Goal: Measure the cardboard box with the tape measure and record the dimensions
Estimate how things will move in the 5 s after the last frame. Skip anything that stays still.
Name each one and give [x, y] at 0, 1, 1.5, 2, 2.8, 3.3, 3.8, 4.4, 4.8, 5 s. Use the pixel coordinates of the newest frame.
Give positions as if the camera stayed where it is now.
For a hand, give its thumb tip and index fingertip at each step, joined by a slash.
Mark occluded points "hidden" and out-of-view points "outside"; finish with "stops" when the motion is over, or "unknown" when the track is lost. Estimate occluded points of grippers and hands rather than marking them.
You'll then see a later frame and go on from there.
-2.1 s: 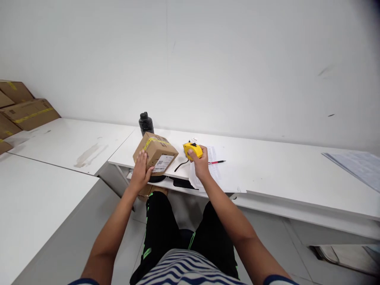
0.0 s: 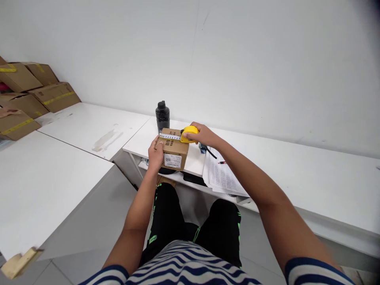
yellow tape measure: [189, 134] [202, 137] [195, 134] [185, 133] [166, 129] stops
red and black pen: [223, 162] [223, 162] [223, 162] [223, 162] [223, 162] [265, 161] [272, 173] [270, 173] stops
right hand: [183, 135]/[187, 134] [198, 139]/[199, 136] [189, 135]/[192, 133] [185, 139]/[188, 123] [223, 135]/[219, 128] [248, 159]/[245, 161] [243, 168]/[246, 178] [243, 170]/[248, 180] [244, 170]/[253, 179] [243, 171]/[252, 180]

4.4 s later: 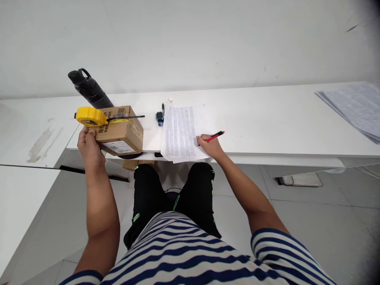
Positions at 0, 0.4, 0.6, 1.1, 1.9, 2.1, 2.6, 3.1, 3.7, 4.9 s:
small cardboard box with yellow tape: [119, 131] [119, 131] [119, 131] [119, 131] [119, 131] [119, 131] [119, 131] [121, 138] [134, 144] [132, 136]
yellow tape measure: [91, 116] [91, 116] [91, 116] [91, 116] [91, 116] [91, 116] [91, 116] [134, 116] [96, 126] [145, 119]
red and black pen: [213, 138] [213, 138] [212, 137] [213, 137] [209, 138] [195, 141] [140, 161] stops
left hand: [95, 132]/[92, 125] [95, 133]/[92, 124] [94, 133]/[90, 124] [95, 133]/[92, 124] [94, 133]/[91, 126] [94, 134]/[92, 127] [92, 136]/[91, 128] [93, 137]/[93, 128] [106, 138]/[92, 131] [106, 135]/[104, 127]
right hand: [197, 138]/[203, 146] [197, 137]/[206, 145] [197, 139]/[206, 145] [197, 138]/[206, 145] [197, 138]/[201, 147] [193, 135]/[192, 135] [110, 130]/[104, 108] [129, 126]/[123, 109] [91, 132]/[77, 119] [141, 125]/[132, 109]

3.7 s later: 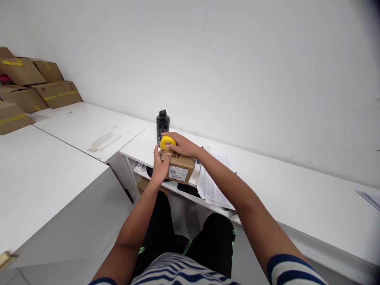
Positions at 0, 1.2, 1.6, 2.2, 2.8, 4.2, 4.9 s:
small cardboard box with yellow tape: [180, 165] [180, 159] [188, 168] [189, 167] [185, 168] [186, 162] [179, 161]
yellow tape measure: [167, 142] [206, 151] [177, 146] [195, 139] [181, 144] [214, 160] [208, 149]
left hand: [169, 153]/[159, 144] [168, 151]/[167, 145] [178, 156]/[169, 148] [184, 150]/[182, 138] [180, 154]/[172, 148] [183, 155]/[178, 142] [166, 149]/[159, 138]
right hand: [167, 146]/[161, 134] [205, 155]/[201, 141] [177, 150]/[172, 137] [193, 139]/[196, 133] [178, 150]/[175, 139] [209, 165]/[206, 152] [205, 150]/[210, 142]

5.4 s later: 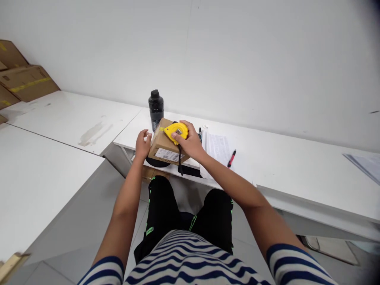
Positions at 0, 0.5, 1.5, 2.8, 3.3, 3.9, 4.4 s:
small cardboard box with yellow tape: [168, 143] [168, 147] [168, 136] stops
yellow tape measure: [176, 132] [155, 125] [194, 133] [193, 164] [220, 164] [216, 157] [216, 157]
red and black pen: [232, 159] [232, 159] [232, 159] [232, 159] [228, 152] [257, 164] [255, 164]
left hand: [152, 132]/[150, 132] [152, 138]/[153, 135] [151, 137]/[152, 129] [188, 167]/[190, 158] [227, 167]/[218, 163] [220, 157]/[215, 154] [220, 157]/[215, 155]
right hand: [173, 133]/[179, 120] [153, 132]/[151, 117] [193, 138]/[186, 128] [191, 175]/[197, 147] [238, 154]/[230, 150] [241, 156]/[238, 167] [237, 160]/[246, 169]

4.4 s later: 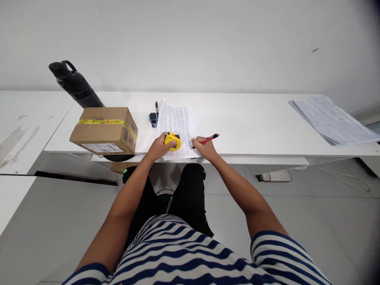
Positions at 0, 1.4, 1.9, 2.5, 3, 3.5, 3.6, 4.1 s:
yellow tape measure: [172, 142] [173, 142] [173, 142] [173, 141] [160, 139] [129, 151] [133, 145] [136, 120]
red and black pen: [207, 140] [210, 142] [211, 140] [211, 140] [186, 137] stops
left hand: [175, 141]/[172, 139] [175, 141]/[173, 138] [175, 141]/[173, 138] [175, 141]/[172, 137] [162, 144]/[161, 133] [109, 153]/[112, 152] [83, 148]/[82, 152] [90, 124]/[85, 130]
right hand: [192, 140]/[201, 147] [196, 138]/[200, 148] [196, 139]/[205, 147] [197, 134]/[197, 141] [175, 147]/[175, 124] [134, 160]/[130, 143] [140, 154]/[137, 139] [137, 130]/[135, 107]

